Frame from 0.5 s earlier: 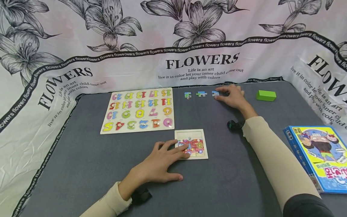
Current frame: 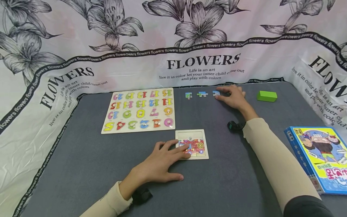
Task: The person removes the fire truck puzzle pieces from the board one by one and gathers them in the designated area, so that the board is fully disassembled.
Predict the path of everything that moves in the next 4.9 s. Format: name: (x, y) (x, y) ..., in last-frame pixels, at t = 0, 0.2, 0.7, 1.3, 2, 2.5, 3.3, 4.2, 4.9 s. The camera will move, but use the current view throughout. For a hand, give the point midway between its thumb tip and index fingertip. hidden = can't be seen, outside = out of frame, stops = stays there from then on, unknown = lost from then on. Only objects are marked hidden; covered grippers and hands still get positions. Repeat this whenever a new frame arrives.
right hand: (219, 93) (220, 93) (215, 104) (193, 126) (190, 141) stops

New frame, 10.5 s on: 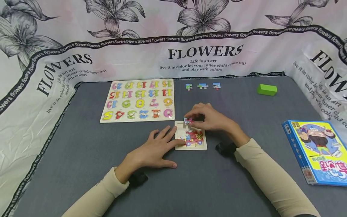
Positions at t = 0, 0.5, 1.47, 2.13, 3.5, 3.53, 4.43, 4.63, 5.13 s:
pink and white truck cab puzzle piece: (188, 122) (191, 104) (191, 98) stops
right hand: (190, 122) (194, 105) (193, 97) (196, 97) (196, 103) (196, 104) (193, 132) stops

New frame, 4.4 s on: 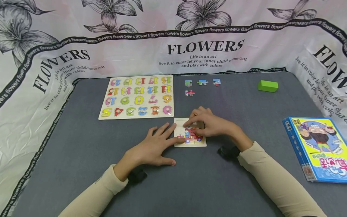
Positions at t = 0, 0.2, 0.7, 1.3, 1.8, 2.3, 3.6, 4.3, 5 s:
red and blue truck body puzzle piece: (190, 132) (190, 132) (190, 132) (190, 132) (190, 132) (190, 131) (192, 124) (199, 111) (203, 100)
right hand: (192, 129) (192, 130) (192, 131) (192, 129) (191, 131) (191, 132) (193, 122) (201, 110) (205, 99)

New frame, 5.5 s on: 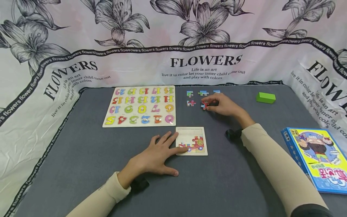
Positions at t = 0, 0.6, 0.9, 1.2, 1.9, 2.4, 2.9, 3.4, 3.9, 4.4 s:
right hand: (206, 105) (205, 103) (206, 103) (209, 104) (209, 103) (209, 103) (205, 114) (199, 135) (199, 140) (199, 142)

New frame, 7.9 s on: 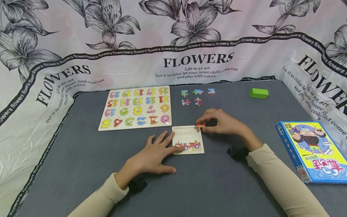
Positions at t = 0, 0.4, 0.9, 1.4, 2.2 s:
red puzzle piece with yellow hose reel: (200, 127) (208, 117) (212, 108) (212, 104) (212, 102)
right hand: (202, 127) (210, 117) (214, 108) (213, 104) (216, 101)

